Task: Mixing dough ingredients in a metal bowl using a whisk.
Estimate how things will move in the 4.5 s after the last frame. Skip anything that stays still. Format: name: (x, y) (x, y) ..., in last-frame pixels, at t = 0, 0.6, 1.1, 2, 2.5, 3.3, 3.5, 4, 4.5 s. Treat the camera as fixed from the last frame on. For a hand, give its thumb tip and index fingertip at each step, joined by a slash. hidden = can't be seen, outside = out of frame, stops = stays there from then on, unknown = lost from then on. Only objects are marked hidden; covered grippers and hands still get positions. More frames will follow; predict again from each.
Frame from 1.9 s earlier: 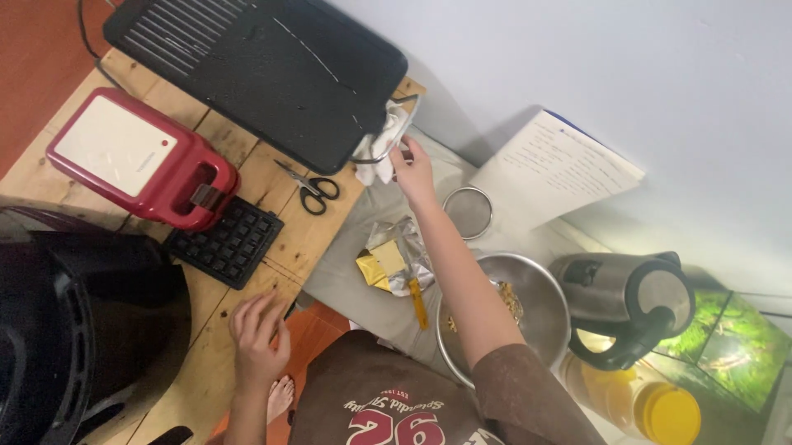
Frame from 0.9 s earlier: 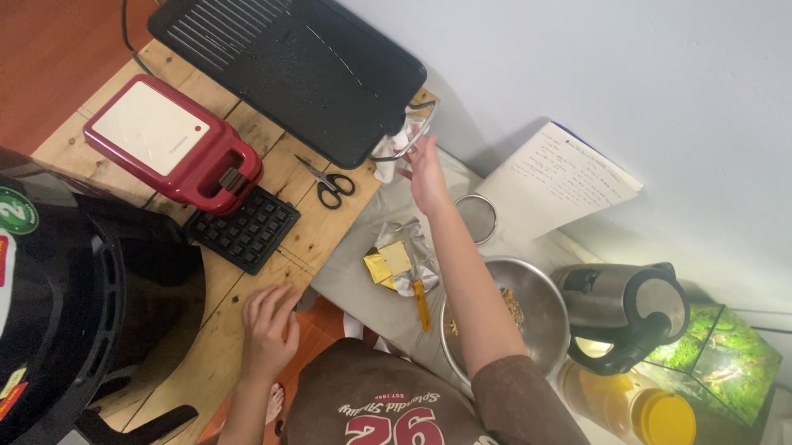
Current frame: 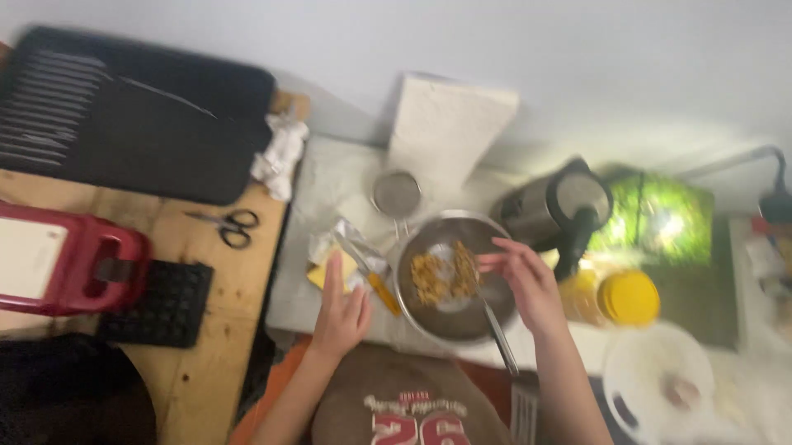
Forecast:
stainless steel mixing bowl: (455, 278) (449, 272) (442, 274) (438, 267) stops
metal whisk: (493, 324) (487, 295) (452, 283) (473, 307) (482, 310) (468, 267) (479, 308) (484, 299) (474, 302)
left hand: (368, 289)/(358, 270) (401, 262)/(396, 248) (390, 272)/(387, 241) (386, 275)/(385, 245) (387, 275)/(384, 243) (393, 257)/(390, 241) (393, 261)/(388, 241) (391, 262)/(386, 243) (390, 267)/(385, 241)
right hand: (509, 255)/(497, 237) (496, 333)/(501, 305) (471, 306)/(473, 297) (484, 316)/(486, 315) (494, 320)/(505, 325) (485, 292)/(485, 280) (498, 313)/(498, 303) (505, 332)/(504, 308) (498, 339)/(498, 316)

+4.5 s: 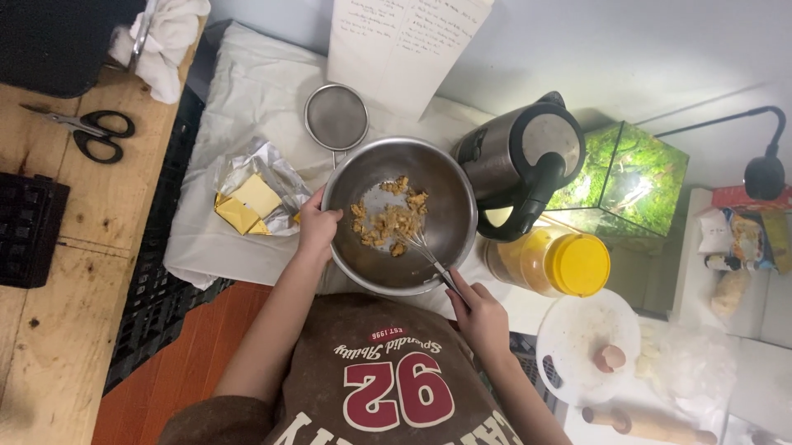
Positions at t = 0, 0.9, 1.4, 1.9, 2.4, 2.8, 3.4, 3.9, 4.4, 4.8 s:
metal whisk: (429, 255) (425, 257) (449, 244) (442, 233) (436, 235) (433, 239) (444, 258) (422, 271) (410, 275) (427, 269)
left hand: (342, 210)/(340, 181) (337, 224)/(340, 185) (340, 225)/(349, 186) (338, 227)/(345, 186) (339, 231)/(346, 195) (337, 235)/(347, 187) (338, 228)/(348, 183) (345, 226)/(357, 185) (345, 225)/(354, 182) (350, 220)/(357, 181)
right hand: (450, 296)/(453, 271) (447, 292)/(449, 269) (470, 279)/(472, 257) (456, 266)/(457, 245) (449, 266)/(451, 247) (437, 266)/(440, 246) (459, 279)/(461, 261) (439, 300)/(442, 286) (427, 312)/(433, 291) (448, 298)/(441, 295)

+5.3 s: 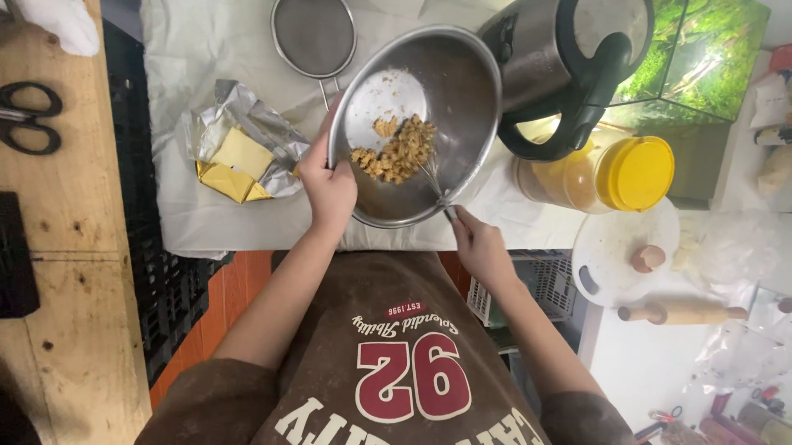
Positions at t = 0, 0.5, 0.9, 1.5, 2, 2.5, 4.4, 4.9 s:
stainless steel mixing bowl: (415, 127) (406, 125) (397, 124) (403, 160) (388, 170) (369, 170) (388, 158) (430, 154)
metal whisk: (438, 192) (426, 202) (431, 204) (457, 236) (457, 236) (457, 236) (457, 236) (446, 215)
steel electric kettle with black handle: (563, 57) (563, 57) (563, 57) (577, 20) (574, 18) outside (699, 390) (699, 390)
left hand: (338, 160)/(337, 111) (329, 160)/(326, 108) (326, 159)/(326, 121) (332, 176)/(332, 136) (327, 190)/(321, 154) (313, 193)/(299, 154) (330, 184)/(321, 147) (359, 154)/(366, 89)
right hand: (457, 224)/(457, 215) (450, 233)/(450, 210) (463, 218)/(458, 215) (541, 93)/(579, 101) (547, 99)/(551, 104) (723, 249)/(740, 248) unknown

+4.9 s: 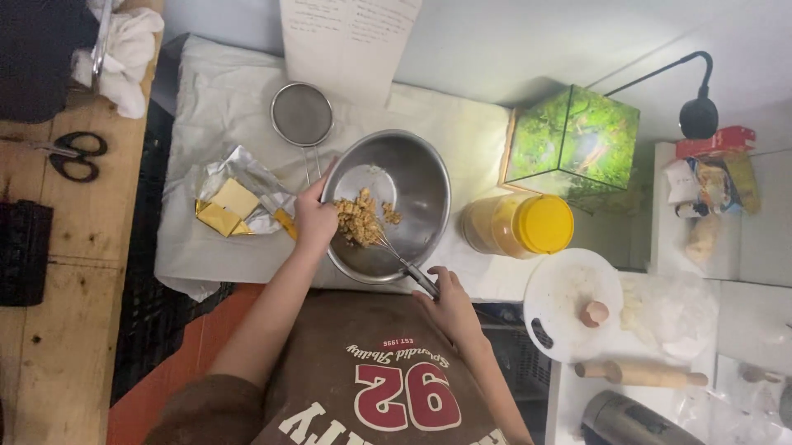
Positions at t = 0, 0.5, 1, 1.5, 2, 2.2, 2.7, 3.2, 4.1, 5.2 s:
metal whisk: (402, 260) (402, 233) (371, 256) (404, 240) (403, 259) (403, 257) (411, 245) (388, 250) (384, 257) (399, 245)
left hand: (330, 205)/(336, 157) (318, 206)/(322, 162) (325, 207)/(332, 170) (326, 210)/(333, 177) (318, 211)/(322, 175) (316, 211)/(321, 175) (319, 213)/(325, 181) (330, 214)/(339, 181) (325, 213)/(332, 172) (328, 212)/(334, 173)
right hand: (415, 291)/(432, 268) (416, 271)/(422, 251) (393, 279)/(394, 294) (413, 275)/(420, 256) (417, 292)/(421, 267) (416, 293)/(420, 268) (423, 279)/(429, 255) (403, 275)/(405, 252) (400, 296)/(405, 280) (415, 270)/(413, 262)

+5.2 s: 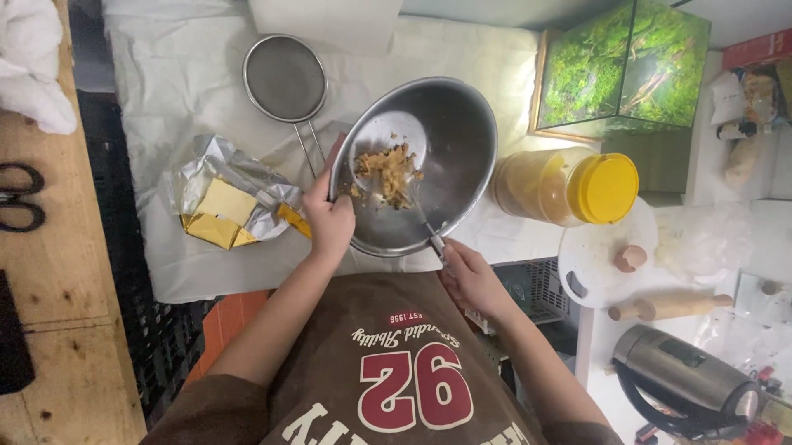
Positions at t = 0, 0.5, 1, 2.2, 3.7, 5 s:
stainless steel mixing bowl: (413, 167) (412, 167) (402, 163) (390, 160) stops
metal whisk: (423, 220) (437, 226) (396, 235) (421, 226) (423, 225) (429, 226)
left hand: (337, 196)/(337, 148) (341, 190)/(342, 148) (342, 195)/(335, 157) (323, 198)/(313, 154) (319, 202)/(304, 158) (321, 204)/(304, 161)
right hand: (444, 246)/(439, 234) (456, 259)/(455, 240) (427, 262)/(413, 255) (443, 266)/(441, 239) (446, 264)/(443, 238) (451, 261)/(447, 236)

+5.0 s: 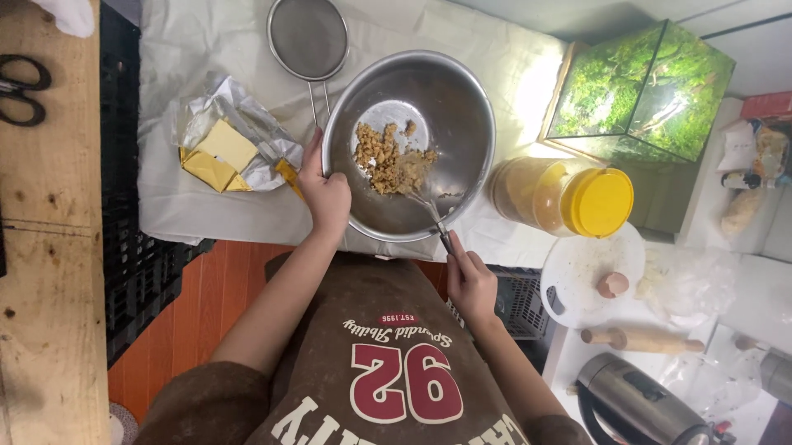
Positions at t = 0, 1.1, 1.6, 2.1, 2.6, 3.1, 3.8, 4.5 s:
stainless steel mixing bowl: (408, 147) (421, 159) stops
metal whisk: (436, 218) (424, 203) (449, 193) (426, 221) (411, 223) (408, 209) (409, 221) (420, 222)
left hand: (333, 176)/(325, 129) (346, 173)/(355, 125) (344, 175)/(354, 128) (349, 169)/(352, 126) (354, 156)/(348, 130) (348, 155)/(343, 130) (350, 163)/(343, 132) (350, 171)/(352, 134)
right hand: (451, 256)/(452, 230) (453, 237)/(449, 209) (465, 239)/(464, 211) (451, 257)/(448, 234) (436, 259)/(424, 241) (431, 250)/(428, 220) (431, 252)/(427, 224) (435, 260)/(434, 232)

